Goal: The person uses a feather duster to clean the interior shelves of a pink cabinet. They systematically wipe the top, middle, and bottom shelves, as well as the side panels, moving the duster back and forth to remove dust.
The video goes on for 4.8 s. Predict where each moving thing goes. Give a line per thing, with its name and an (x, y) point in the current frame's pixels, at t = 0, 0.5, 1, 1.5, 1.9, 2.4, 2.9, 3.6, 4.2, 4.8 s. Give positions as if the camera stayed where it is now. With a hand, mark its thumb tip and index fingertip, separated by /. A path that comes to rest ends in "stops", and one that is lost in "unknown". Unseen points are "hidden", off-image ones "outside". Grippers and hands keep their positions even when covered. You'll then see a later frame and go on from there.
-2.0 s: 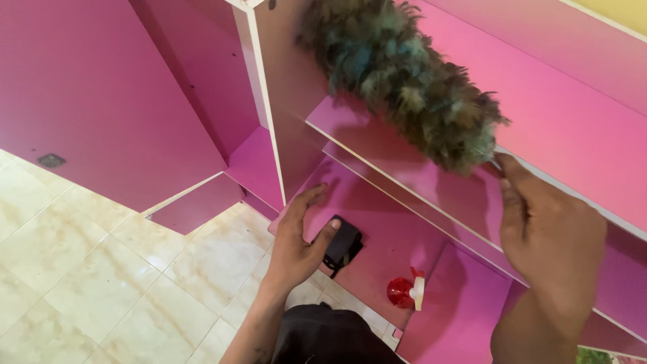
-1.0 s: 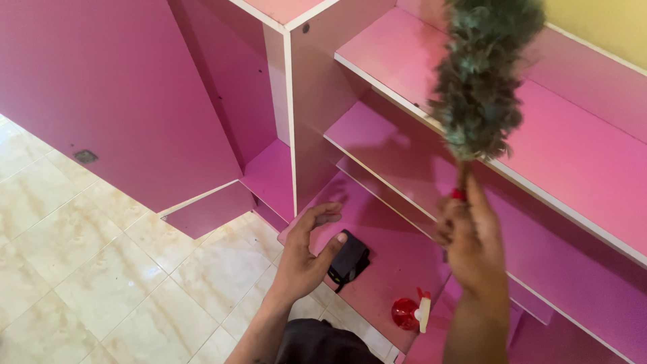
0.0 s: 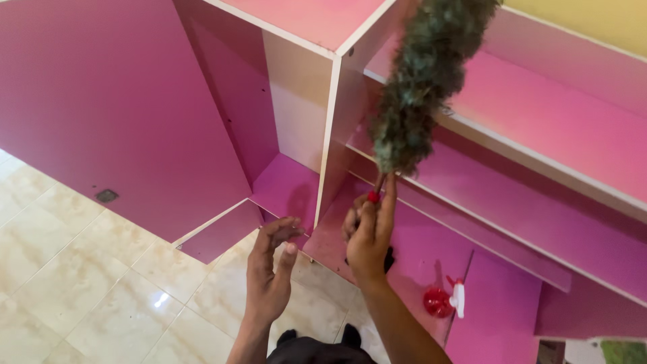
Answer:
feather duster with red handle: (423, 86) (361, 118) (471, 123) (446, 108) (464, 98) (474, 111) (442, 107) (507, 116) (565, 136) (564, 162)
left hand: (295, 243)/(292, 220) (283, 251)/(286, 229) (302, 265)/(300, 235) (320, 269)/(320, 235) (323, 268)/(322, 234) (330, 259)/(328, 225) (368, 249)/(367, 209) (394, 250)/(394, 209) (433, 254)/(431, 207) (477, 270)/(475, 221)
right hand: (369, 202)/(391, 170) (334, 223)/(351, 193) (489, 225)/(498, 201) (488, 196)/(491, 171) (518, 177)/(507, 140) (547, 202)/(544, 176) (501, 202)/(498, 170) (562, 224)/(561, 198) (637, 258)/(631, 225) outside

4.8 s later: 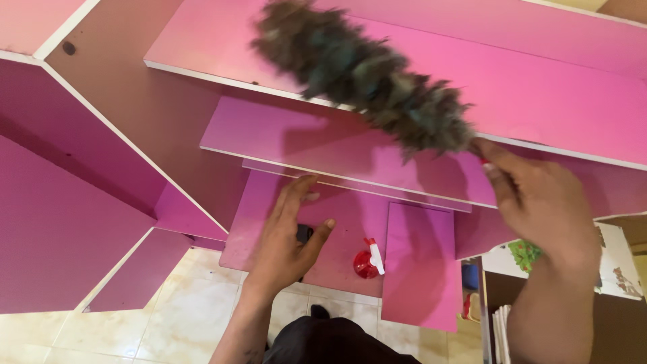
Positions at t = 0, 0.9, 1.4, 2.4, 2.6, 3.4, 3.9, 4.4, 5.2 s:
feather duster with red handle: (379, 89) (424, 79) (401, 80) (551, 199) (515, 172) (514, 190) (483, 172) (583, 219) (626, 211)
left hand: (332, 223)/(315, 177) (350, 222)/(339, 176) (365, 225)/(364, 179) (319, 250)/(329, 212) (321, 256)/(332, 218) (350, 290)/(354, 248) (357, 287)/(365, 246) (374, 285)/(390, 245) (401, 278)/(419, 239)
right hand: (492, 168)/(478, 140) (508, 184)/(501, 150) (474, 207)/(472, 162) (526, 327)/(551, 299) (508, 284)/(522, 254) (533, 298)/(538, 273) (512, 294)/(523, 256) (565, 332)/(588, 302) (593, 349)/(635, 293)

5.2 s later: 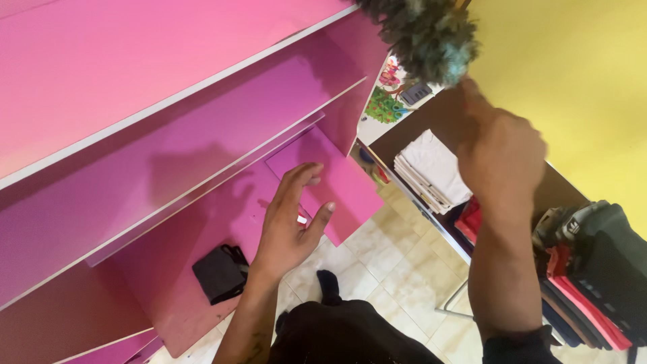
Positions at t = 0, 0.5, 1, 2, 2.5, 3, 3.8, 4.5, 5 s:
feather duster with red handle: (420, 25) outside outside outside outside outside outside (68, 64) outside
left hand: (333, 206)/(319, 167) (349, 181)/(336, 144) (340, 166)/(321, 129) (390, 134)/(370, 99) (392, 127)/(370, 92) (389, 130)/(366, 91) (311, 182)/(275, 154) (195, 270)/(138, 254) (136, 326)/(66, 323)
right hand: (474, 133)/(465, 76) (450, 72)/(442, 34) (438, 39)/outside (526, 17)/outside (514, 26)/outside (498, 36)/(473, 6) (389, 47)/outside (228, 123)/(181, 85) (119, 192)/(57, 167)

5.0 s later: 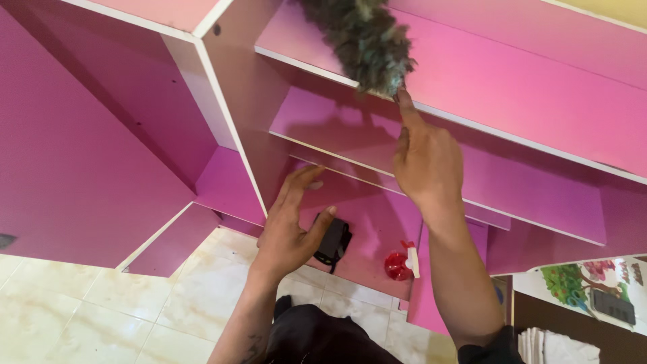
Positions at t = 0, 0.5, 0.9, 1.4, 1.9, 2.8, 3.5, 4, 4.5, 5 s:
feather duster with red handle: (362, 35) (360, 20) (368, 48) (384, 81) (478, 92) (438, 118) (439, 129) (628, 157) outside (635, 167)
left hand: (334, 210)/(320, 167) (315, 202)/(300, 161) (319, 203)/(308, 162) (336, 210)/(332, 171) (350, 218)/(353, 178) (390, 222)/(395, 182) (430, 230)/(432, 190) (473, 257)/(481, 213) (475, 259)/(484, 217) (466, 247)/(480, 210)
right hand: (412, 137)/(409, 92) (404, 95)/(396, 57) (452, 139)/(439, 103) (466, 193)/(452, 154) (558, 170)/(559, 171) (562, 198)/(567, 209) (588, 221)/(589, 228) outside outside (641, 310)/outside

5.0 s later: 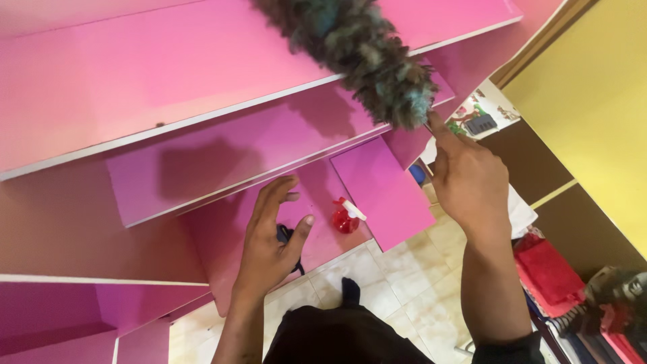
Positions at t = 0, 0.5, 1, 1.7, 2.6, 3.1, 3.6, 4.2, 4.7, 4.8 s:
feather duster with red handle: (359, 53) (463, 42) (524, 0) outside (444, 38) (484, 8) (538, 18) (530, 37) (522, 53) (550, 29)
left hand: (313, 219)/(296, 181) (310, 213)/(295, 175) (343, 190)/(327, 152) (402, 166)/(385, 128) (435, 161)/(412, 128) (430, 161)/(412, 125) (423, 167)/(409, 128) (426, 162)/(416, 122) (518, 149)/(506, 109) (536, 145)/(518, 107)
right hand: (443, 150)/(433, 114) (507, 135)/(505, 113) (587, 65)/(578, 49) (624, 31)/(616, 16) (611, 53)/(595, 42) (608, 71)/(599, 64) (550, 88)/(539, 78) (540, 108)/(527, 94) (557, 114)/(534, 107) (578, 106)/(555, 96)

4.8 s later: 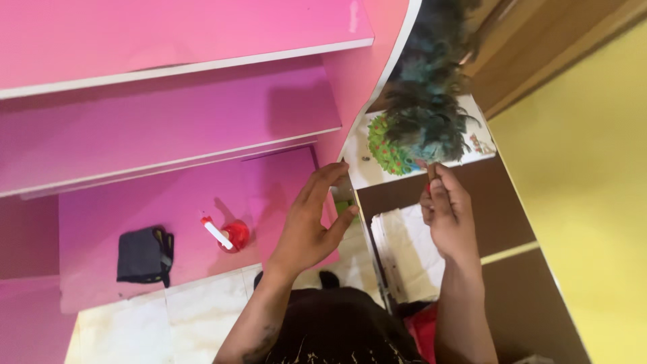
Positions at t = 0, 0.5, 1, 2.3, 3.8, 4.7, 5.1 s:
feather duster with red handle: (427, 96) (407, 113) (393, 123) (351, 196) (402, 133) (297, 114) (364, 100)
left hand: (354, 210)/(343, 166) (396, 216)/(370, 170) (395, 228)/(373, 183) (355, 240)/(338, 207) (328, 241)/(309, 211) (251, 237)/(230, 200) (244, 233)/(222, 195)
right hand: (433, 182)/(420, 165) (423, 188)/(408, 175) (398, 192)/(382, 184) (361, 236)/(356, 238) (382, 225)/(372, 219) (333, 202)/(328, 171) (387, 180)/(381, 135)

